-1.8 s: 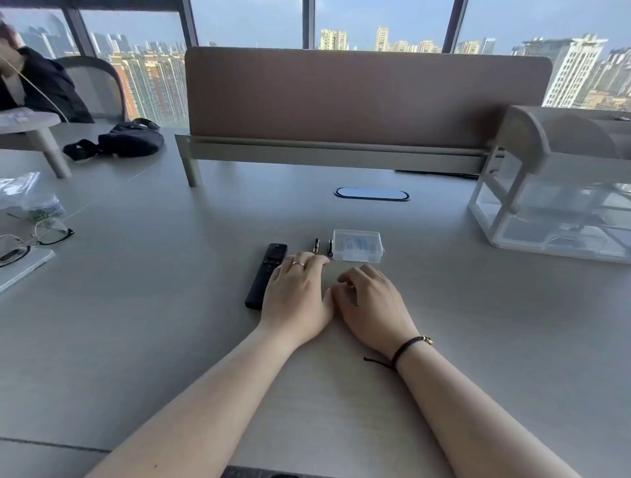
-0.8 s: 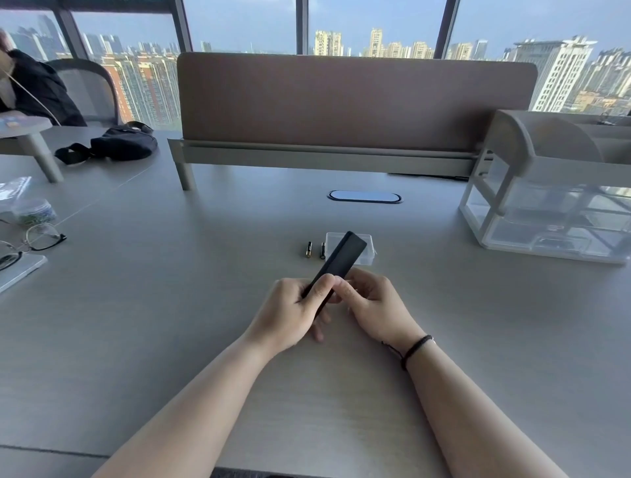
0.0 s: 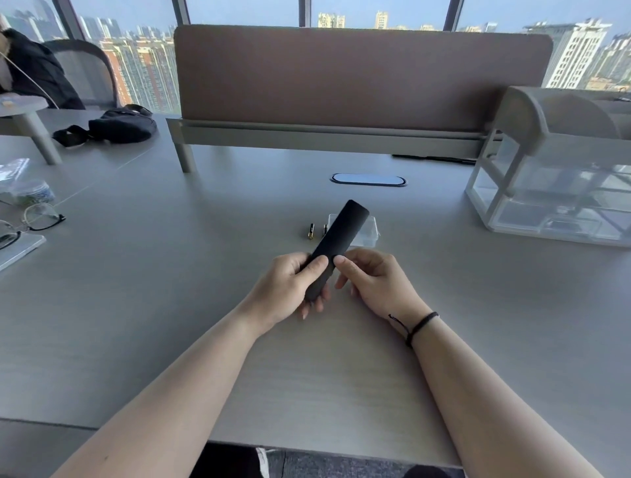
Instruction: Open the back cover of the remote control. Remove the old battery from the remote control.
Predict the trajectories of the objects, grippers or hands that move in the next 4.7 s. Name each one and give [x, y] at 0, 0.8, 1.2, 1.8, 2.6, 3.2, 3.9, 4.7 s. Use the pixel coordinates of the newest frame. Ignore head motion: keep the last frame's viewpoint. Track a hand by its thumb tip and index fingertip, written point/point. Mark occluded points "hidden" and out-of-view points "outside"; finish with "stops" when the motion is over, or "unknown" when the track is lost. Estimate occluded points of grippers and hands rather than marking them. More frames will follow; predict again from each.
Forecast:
black remote control: [335, 248] [338, 252] [340, 247] [327, 248] [341, 249] [341, 244] [329, 241] [239, 187]
black battery cover: [317, 284] [321, 287] [328, 283] [322, 287] [313, 292] [299, 279] [306, 282] [261, 277]
purple and silver battery: hidden hidden hidden hidden [342, 279] [340, 274] [332, 274] [327, 274]
purple and silver battery: hidden hidden hidden hidden [333, 281] [332, 271] [323, 273] [319, 273]
left hand: [323, 258]/[325, 279] [329, 258]/[329, 281] [333, 258]/[347, 262] [317, 272]/[349, 265] [340, 273]/[351, 263] [333, 259]/[335, 266] [326, 245]/[356, 262] [248, 205]/[260, 215]
right hand: [336, 255]/[333, 269] [337, 254]/[333, 281] [339, 256]/[331, 260] [332, 266]/[330, 272] [347, 251]/[343, 271] [346, 251]/[347, 272] [340, 255]/[338, 278] [339, 262]/[337, 268]

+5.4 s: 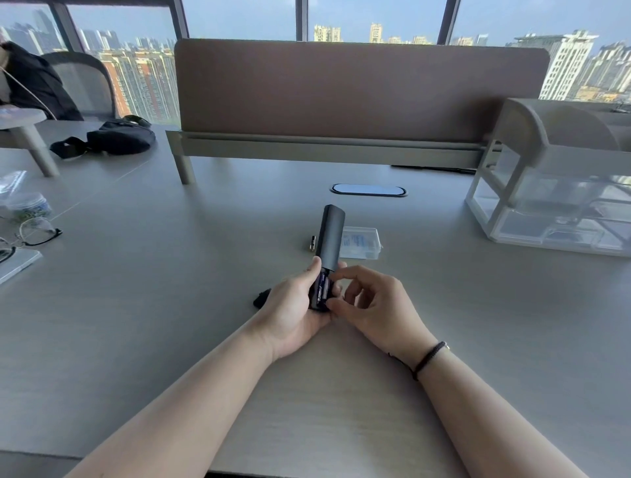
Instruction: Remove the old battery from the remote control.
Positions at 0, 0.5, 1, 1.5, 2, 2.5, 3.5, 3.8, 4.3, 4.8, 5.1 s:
black remote control: [327, 258] [327, 265] [329, 268] [328, 267] [320, 257] [330, 255] [306, 252] [314, 257] [319, 260] [327, 262] [328, 263]
purple and silver battery: [326, 289] [325, 292] [326, 295] [324, 292] hidden hidden [331, 303] stops
purple and silver battery: [319, 288] [318, 290] [318, 293] [316, 293] hidden hidden [304, 279] [311, 285] [312, 287] [318, 291] [321, 292]
left hand: [321, 258]/[348, 267] [323, 260]/[350, 277] [324, 263]/[346, 278] [322, 265]/[346, 279] [327, 264]/[338, 276] [327, 273]/[327, 270] [294, 242]/[326, 267] [310, 249]/[332, 281] [312, 249]/[333, 294] [319, 252]/[339, 290] [322, 254]/[339, 293]
right hand: [331, 301]/[328, 281] [329, 307]/[324, 290] [328, 308]/[326, 295] [334, 307]/[334, 310] [332, 298]/[328, 294] [324, 308]/[331, 290] [341, 289]/[350, 287] [321, 293]/[323, 283] [320, 298]/[318, 282] [320, 303]/[323, 281] [324, 297]/[325, 285]

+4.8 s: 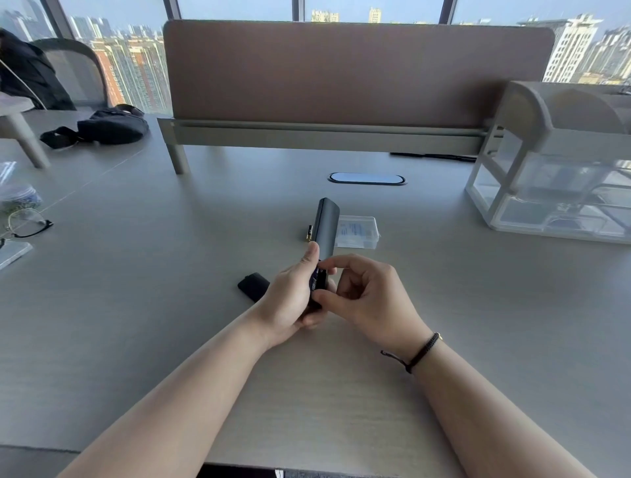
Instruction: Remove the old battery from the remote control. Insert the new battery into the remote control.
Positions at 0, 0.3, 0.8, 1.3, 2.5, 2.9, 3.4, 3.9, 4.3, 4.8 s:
black remote control: [323, 251] [324, 252] [327, 249] [329, 248] [285, 232] [278, 229] [242, 216] [218, 218] [224, 215] [231, 215]
purple and silver battery: [328, 292] [328, 292] [328, 292] [328, 292] [328, 292] [327, 288] [314, 285] [312, 291] stops
purple and silver battery: [314, 281] [317, 281] [324, 288] [334, 280] [338, 283] [334, 284] [322, 286] [321, 292] stops
left hand: [315, 241]/[336, 279] [318, 243]/[336, 283] [324, 245]/[337, 286] [323, 244]/[338, 279] [281, 230]/[305, 250] [276, 226]/[302, 246] [239, 217]/[274, 229] [210, 219]/[251, 228] [215, 216]/[260, 225] [222, 216]/[264, 227]
right hand: [317, 293]/[320, 271] [320, 286]/[322, 275] [328, 275]/[340, 283] [338, 271]/[349, 265] [324, 295]/[336, 270] [315, 297]/[328, 273] [304, 298]/[315, 277] [292, 232]/[298, 237] [308, 234]/[311, 225] [328, 236]/[320, 235]

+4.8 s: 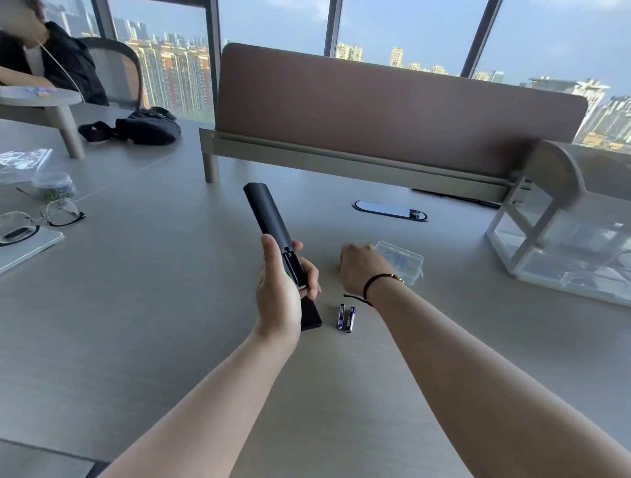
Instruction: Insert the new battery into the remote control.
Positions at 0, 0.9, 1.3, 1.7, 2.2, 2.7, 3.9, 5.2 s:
black remote control: [276, 236] [349, 239] [342, 243] [356, 250] [361, 252] [357, 259] [348, 255] [371, 258]
black and gold battery: hidden [380, 299] [387, 276] [387, 286] [394, 286] [387, 285] [374, 278] [373, 296]
black and gold battery: hidden [392, 297] [406, 274] [394, 272] [399, 272] [409, 273] [399, 269] [389, 288]
left hand: [269, 236]/[304, 250] [340, 231]/[368, 257] [362, 257]/[365, 261] [384, 275]/[382, 282] [389, 284]/[392, 282] [369, 269]/[377, 271] [365, 267]/[364, 263] [373, 277]/[379, 290]
right hand: [356, 265]/[346, 262] [380, 305]/[381, 290] [392, 279]/[396, 271] [392, 282]/[388, 276] [399, 278]/[393, 273] [396, 279]/[397, 269] [393, 279]/[390, 264] [371, 294]/[395, 297]

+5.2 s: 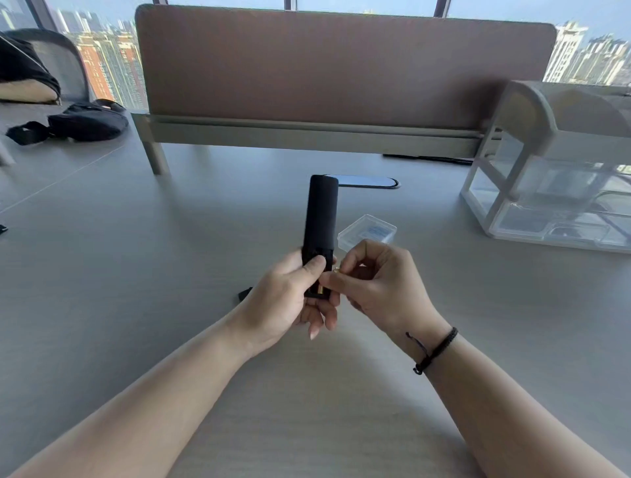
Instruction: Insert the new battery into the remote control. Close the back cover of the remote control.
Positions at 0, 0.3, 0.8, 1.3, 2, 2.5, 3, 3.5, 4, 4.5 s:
black remote control: [319, 237] [313, 231] [313, 232] [327, 243] [320, 235] [290, 216] [224, 190] [216, 185] [179, 182] [285, 218]
black battery cover: [245, 295] [245, 295] [245, 295] [245, 295] [245, 295] [245, 295] [245, 295] [230, 306] [239, 290] [324, 255]
black and gold battery: [322, 280] [324, 267] [320, 270] [330, 286] [314, 278] [296, 255] [253, 227] [242, 224] [220, 216] hidden
black and gold battery: [338, 268] [341, 267] [346, 265] [324, 280] [304, 274] [287, 259] [239, 221] [234, 228] [211, 219] [305, 261]
left hand: [323, 258]/[334, 271] [330, 262]/[338, 247] [325, 256]/[337, 252] [312, 232]/[358, 276] [315, 241]/[338, 264] [290, 227]/[309, 235] [249, 212]/[258, 210] [234, 200]/[250, 203] [202, 196]/[218, 192] [304, 238]/[319, 227]
right hand: [321, 277]/[348, 277] [340, 255]/[357, 265] [351, 246]/[353, 251] [324, 265]/[349, 272] [320, 269]/[319, 250] [336, 254]/[340, 250] [301, 285]/[310, 281] [243, 310]/[253, 310] [244, 288]/[247, 278] [332, 259]/[330, 249]

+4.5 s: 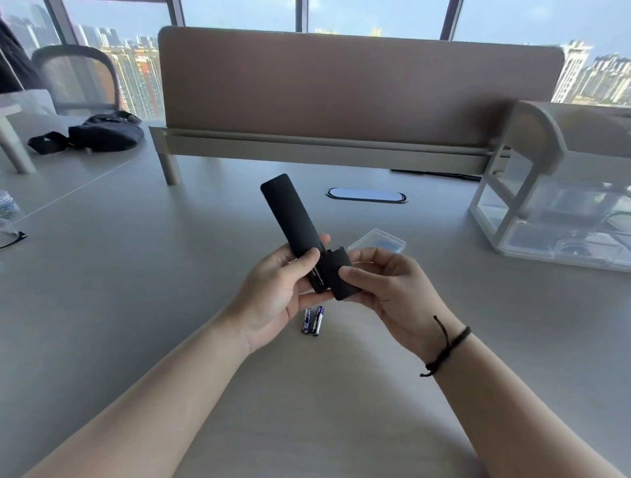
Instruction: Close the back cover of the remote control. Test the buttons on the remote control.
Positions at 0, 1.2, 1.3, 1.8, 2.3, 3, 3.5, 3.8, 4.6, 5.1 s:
black remote control: [298, 233] [308, 240] [308, 240] [315, 251] [323, 251] [320, 252] [311, 252] [313, 251] [295, 257] [292, 258]
black battery cover: [340, 273] [331, 279] [330, 279] [319, 290] [315, 291] [307, 292] [302, 292] [303, 291] hidden hidden
small clear plastic box: [377, 245] [377, 245] [377, 245] [377, 245] [377, 245] [377, 245] [377, 245] [377, 245] [375, 251] [370, 268]
left hand: [315, 252]/[330, 242] [322, 264]/[337, 252] [323, 264]/[336, 252] [321, 262]/[340, 269] [312, 244]/[351, 260] [310, 238]/[348, 264] [304, 237]/[339, 257] [306, 237]/[339, 255] [318, 254]/[324, 243] [301, 236]/[323, 249]
right hand: [343, 274]/[342, 264] [322, 277]/[337, 270] [320, 278]/[335, 271] [316, 296]/[323, 258] [316, 293]/[313, 248] [306, 299]/[315, 261] [299, 307]/[308, 279] [299, 305]/[310, 278] [371, 283]/[372, 247] [360, 288]/[358, 265]

